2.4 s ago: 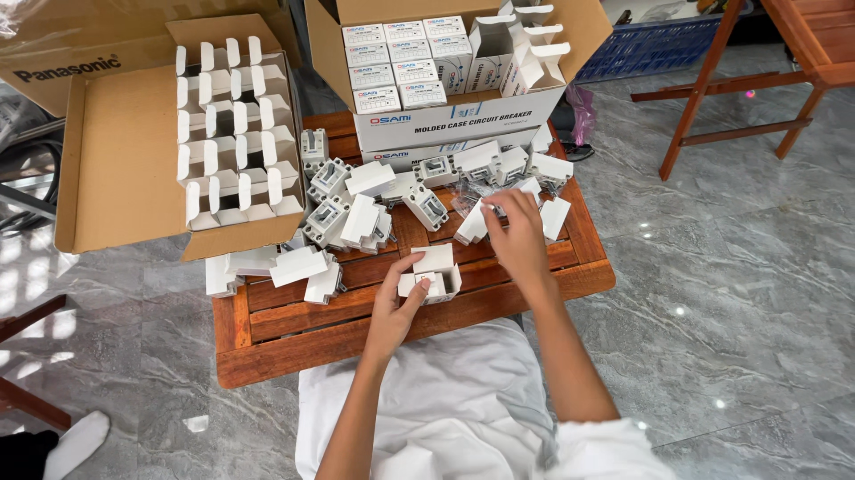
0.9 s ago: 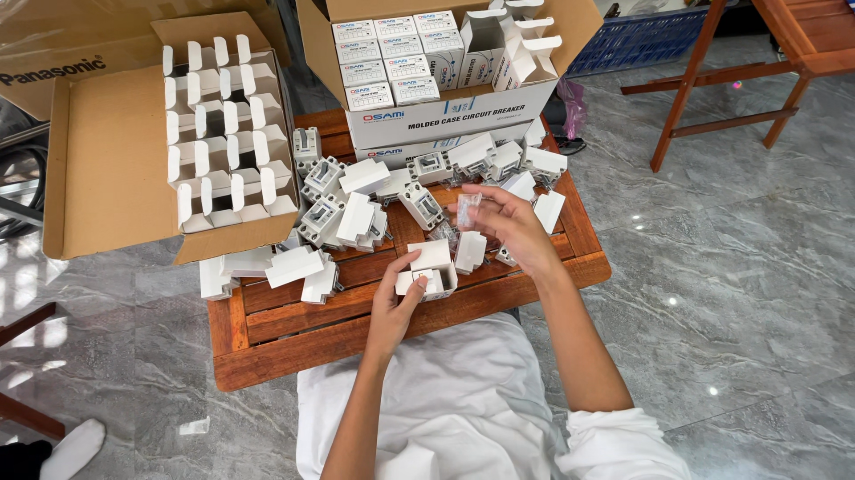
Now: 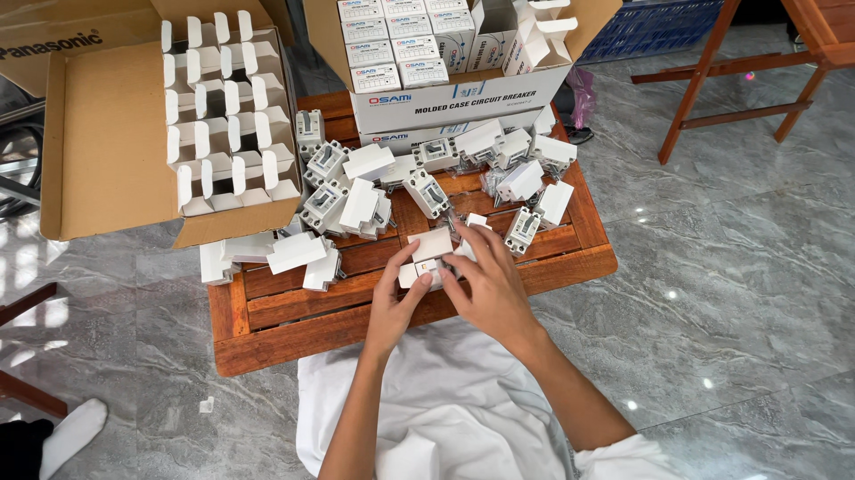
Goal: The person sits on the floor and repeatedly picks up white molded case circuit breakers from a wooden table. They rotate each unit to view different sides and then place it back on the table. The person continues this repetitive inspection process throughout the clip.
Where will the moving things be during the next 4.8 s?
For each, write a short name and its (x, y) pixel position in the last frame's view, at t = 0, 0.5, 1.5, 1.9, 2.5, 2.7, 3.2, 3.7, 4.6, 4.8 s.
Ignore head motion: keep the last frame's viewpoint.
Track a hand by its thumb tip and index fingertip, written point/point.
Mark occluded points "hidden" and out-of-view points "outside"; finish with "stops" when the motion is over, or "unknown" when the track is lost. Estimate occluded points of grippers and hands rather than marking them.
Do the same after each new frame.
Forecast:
small white OSAMI breaker box: (427, 261) (435, 266) (438, 271) (439, 272) (438, 270) (440, 267) outside outside (478, 2) (478, 2)
left hand: (428, 274)/(418, 240) (422, 267)/(425, 248) (428, 288)/(433, 269) (429, 291)/(431, 274) (423, 295)/(409, 254) (423, 291)/(418, 260) (445, 133)/(433, 91) (433, 116)/(434, 79) (421, 128)/(432, 87) (421, 132)/(425, 90)
right hand: (442, 270)/(447, 263) (453, 279)/(455, 269) (448, 283)/(435, 271) (451, 283)/(438, 270) (421, 297)/(435, 269) (424, 285)/(438, 253) outside outside outside outside

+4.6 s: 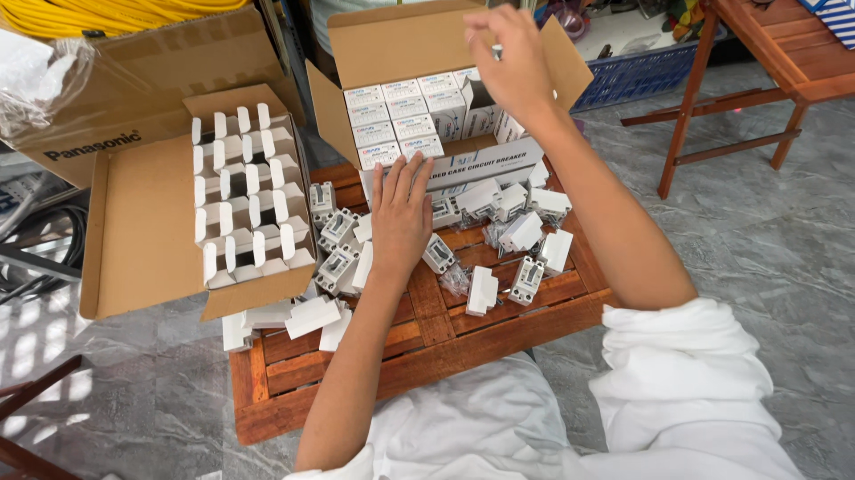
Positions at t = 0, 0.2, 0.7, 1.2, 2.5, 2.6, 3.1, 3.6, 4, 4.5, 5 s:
white circuit breaker: (313, 316) (313, 316) (313, 316) (334, 330) (413, 307) (414, 307) (411, 309) (421, 315) (416, 310) (407, 306) (407, 306)
left hand: (424, 194)/(432, 159) (424, 200)/(425, 164) (301, 354)/(286, 335) (328, 348)/(298, 327) (418, 335)/(398, 296) (417, 334)/(398, 296) (415, 338)/(396, 300) (424, 343)/(407, 304) (413, 335)/(400, 305) (400, 327)/(393, 300) (405, 330)/(390, 299)
right hand: (475, 33)/(464, 26) (485, 96)/(465, 94) (360, 331)/(348, 320) (355, 348)/(356, 329) (434, 312)/(420, 290) (433, 318)/(422, 289) (417, 329)/(413, 292) (427, 317)/(427, 305) (431, 308)/(418, 285) (421, 317)/(415, 284) (419, 322)/(414, 287)

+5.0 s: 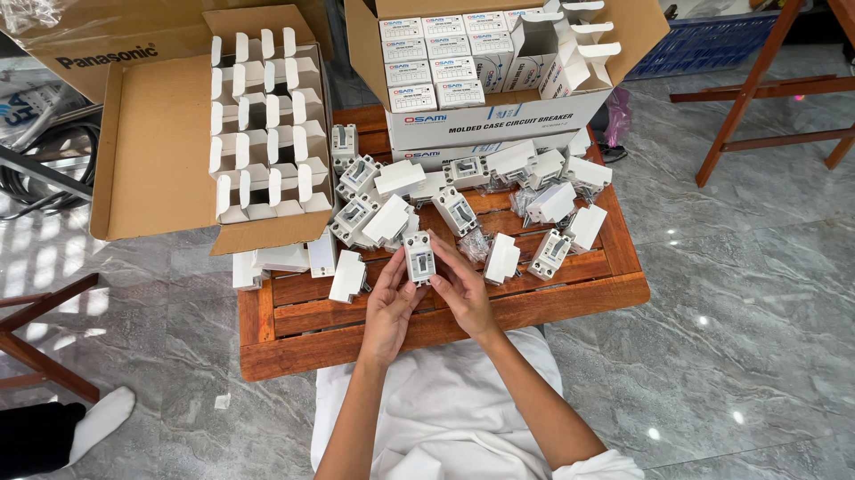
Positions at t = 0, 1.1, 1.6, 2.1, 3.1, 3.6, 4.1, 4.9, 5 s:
white circuit breaker: (419, 257) (424, 260) (426, 261) (424, 261) (419, 258) (419, 259) (419, 259) (423, 237) (426, 231)
left hand: (415, 282)/(402, 249) (419, 284)/(409, 252) (415, 282)/(412, 254) (416, 284)/(411, 255) (415, 284)/(401, 252) (405, 281)/(402, 258) (407, 282)/(399, 256) (408, 269)/(395, 231) (409, 266)/(396, 225)
right hand: (430, 275)/(429, 238) (444, 270)/(436, 238) (439, 274)/(430, 243) (431, 277)/(421, 258) (429, 279)/(431, 244) (439, 270)/(437, 242) (440, 267)/(432, 244) (451, 252)/(446, 223) (456, 246)/(451, 219)

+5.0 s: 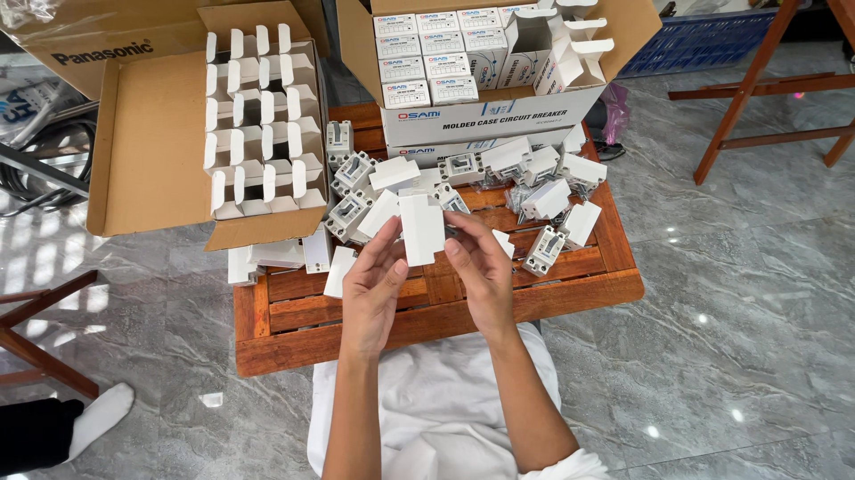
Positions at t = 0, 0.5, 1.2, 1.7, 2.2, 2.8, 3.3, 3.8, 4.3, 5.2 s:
white circuit breaker: (422, 227) (421, 236) (423, 235) (426, 238) (432, 248) (430, 241) (439, 241) (444, 241) (438, 245) (437, 240)
left hand: (406, 262)/(393, 221) (408, 271)/(395, 232) (407, 270)/(394, 231) (432, 276)/(396, 230) (444, 285)/(413, 239) (420, 276)/(411, 232) (438, 278)/(413, 230) (428, 275)/(415, 237) (426, 274)/(413, 237) (420, 275)/(409, 241)
right hand: (452, 242)/(448, 215) (452, 250)/(448, 228) (450, 254)/(448, 227) (450, 260)/(453, 221) (454, 259)/(444, 229) (452, 263)/(449, 224) (469, 258)/(460, 227) (458, 254)/(451, 221) (462, 257)/(452, 223) (467, 250)/(453, 227)

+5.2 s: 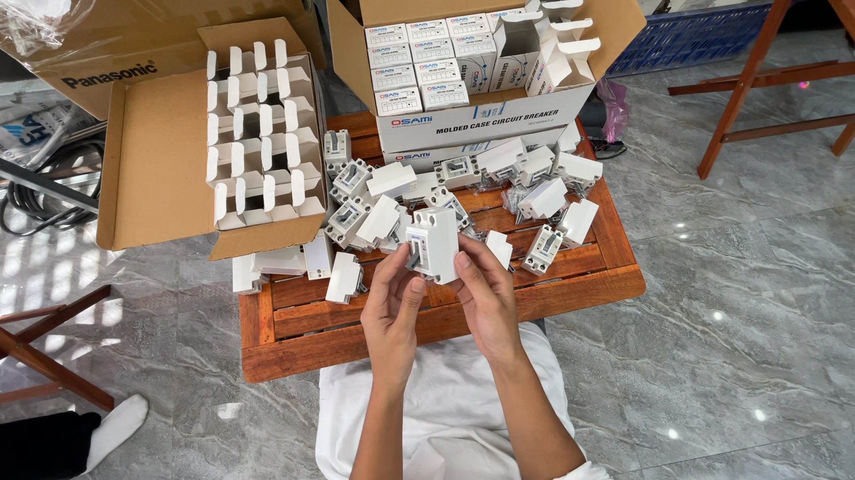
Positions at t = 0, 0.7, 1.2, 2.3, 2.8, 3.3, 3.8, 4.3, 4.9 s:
white circuit breaker: (433, 245) (451, 259) (460, 270) (446, 260) (448, 257) (457, 252) (438, 255) (443, 253) (524, 242)
left hand: (417, 281)/(405, 247) (446, 287)/(434, 261) (454, 292)/(437, 257) (427, 275)/(429, 246) (436, 281)/(431, 256) (455, 288)/(437, 250) (439, 285)/(416, 245) (441, 282)/(419, 245) (530, 75)/(512, 58)
right hand: (463, 254)/(449, 232) (472, 252)/(459, 238) (474, 246)/(459, 239) (467, 248)/(455, 226) (474, 247)/(460, 226) (490, 245)/(469, 212) (466, 280)/(452, 235) (446, 281)/(459, 239) (524, 253)/(545, 224)

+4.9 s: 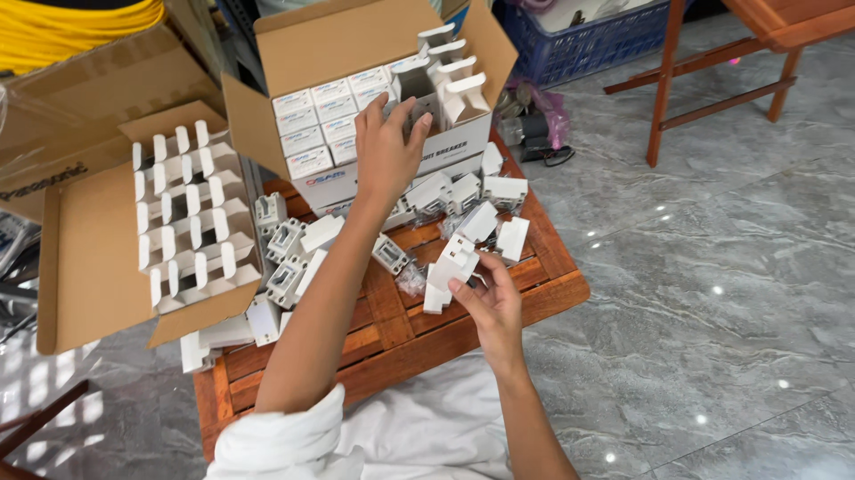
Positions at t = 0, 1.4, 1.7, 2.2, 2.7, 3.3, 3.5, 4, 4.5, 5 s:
white circuit breaker: (452, 272) (379, 303) (366, 307) (363, 314) (372, 320) (369, 320) (369, 318) (370, 317) (367, 322) hidden
small white OSAMI breaker box: (418, 93) (375, 320) (370, 319) (370, 314) (375, 319) (372, 319) (372, 318) (368, 318) stops
small clear bag of screws: hidden hidden hidden hidden (414, 261) (396, 278) (378, 326) hidden hidden hidden
left hand: (427, 116)/(412, 103) (404, 329)/(362, 294) (404, 330)/(358, 295) (402, 328)/(356, 298) (403, 328)/(359, 300) (401, 329)/(357, 300) (400, 330)/(359, 301) (414, 339)/(355, 302) (387, 325)/(349, 306) (391, 327)/(344, 304)
right hand: (453, 283)/(469, 251) (376, 326)/(395, 294) (365, 326)/(381, 296) (365, 333)/(377, 305) (408, 259)/(401, 241) (412, 281)/(401, 266) (380, 328)/(372, 313) (389, 329)/(381, 333) (407, 335)/(407, 309) (372, 330)/(364, 317)

